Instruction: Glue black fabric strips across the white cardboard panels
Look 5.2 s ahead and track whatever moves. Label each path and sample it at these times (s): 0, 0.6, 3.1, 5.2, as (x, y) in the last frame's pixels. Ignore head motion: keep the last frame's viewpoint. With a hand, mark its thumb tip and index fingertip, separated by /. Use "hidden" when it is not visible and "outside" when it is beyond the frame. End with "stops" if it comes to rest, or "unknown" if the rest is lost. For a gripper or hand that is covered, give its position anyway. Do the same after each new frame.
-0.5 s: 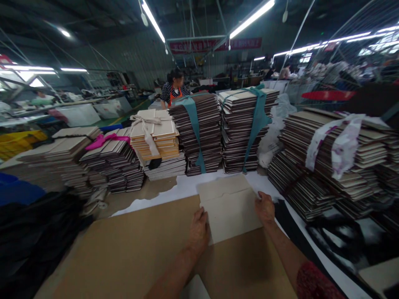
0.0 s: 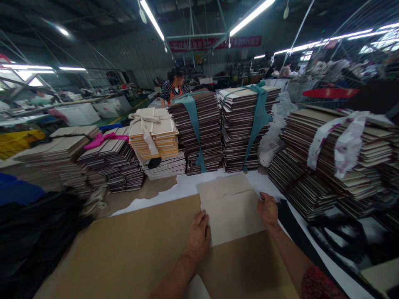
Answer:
white cardboard panel: (234, 218) (235, 210) stops
left hand: (205, 227)/(209, 217) outside/(138, 282) outside outside
right hand: (260, 199)/(259, 194) (256, 283)/(251, 279) (272, 271)/(273, 258) outside

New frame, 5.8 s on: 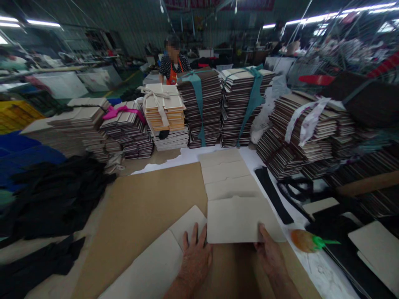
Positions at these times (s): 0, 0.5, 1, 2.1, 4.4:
white cardboard panel: hidden hidden hidden outside (259, 251)
left hand: (211, 250)/(212, 244) (185, 260)/(200, 244) (187, 284)/(197, 266) outside (217, 293)/(215, 291)

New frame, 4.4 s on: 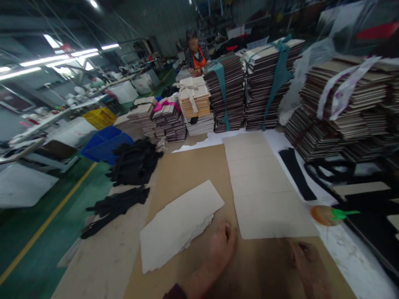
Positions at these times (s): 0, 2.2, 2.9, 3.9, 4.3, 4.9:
white cardboard panel: hidden hidden hidden (169, 225) (172, 265) outside
left hand: (230, 228)/(229, 229) (245, 231)/(241, 233) (240, 235)/(238, 237) (174, 238)/(165, 221) (170, 257)/(162, 263) (249, 267)/(248, 267)

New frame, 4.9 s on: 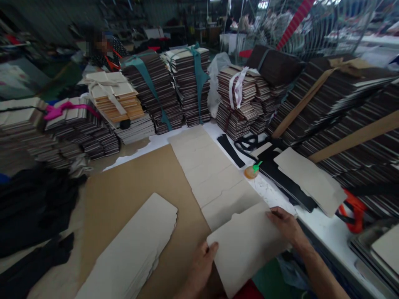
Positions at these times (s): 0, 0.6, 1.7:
white cardboard panel: (248, 247) (251, 238) (251, 238)
right hand: (268, 213)/(270, 215) (265, 205)/(266, 206) (265, 203)/(267, 205)

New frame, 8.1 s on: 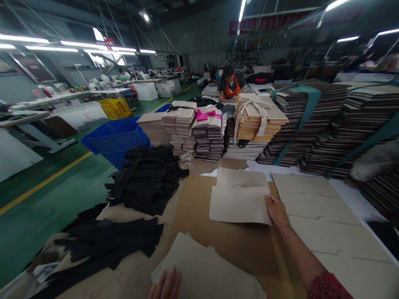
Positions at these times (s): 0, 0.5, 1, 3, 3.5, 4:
white cardboard panel: (240, 205) (240, 200) (241, 200) (243, 194) stops
right hand: (265, 195)/(265, 196) (264, 195)/(266, 198) (264, 199)/(266, 196) (270, 216)/(267, 217) (268, 215)/(266, 215) (267, 242)/(268, 233)

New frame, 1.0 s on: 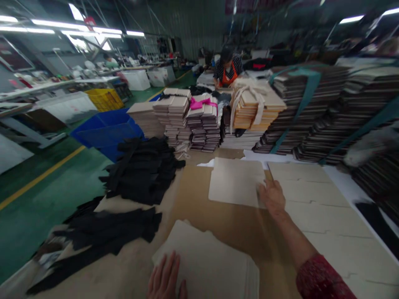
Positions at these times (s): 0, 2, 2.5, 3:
right hand: (259, 185)/(261, 183) (264, 201)/(261, 202) (262, 200)/(261, 200) (261, 225)/(262, 216)

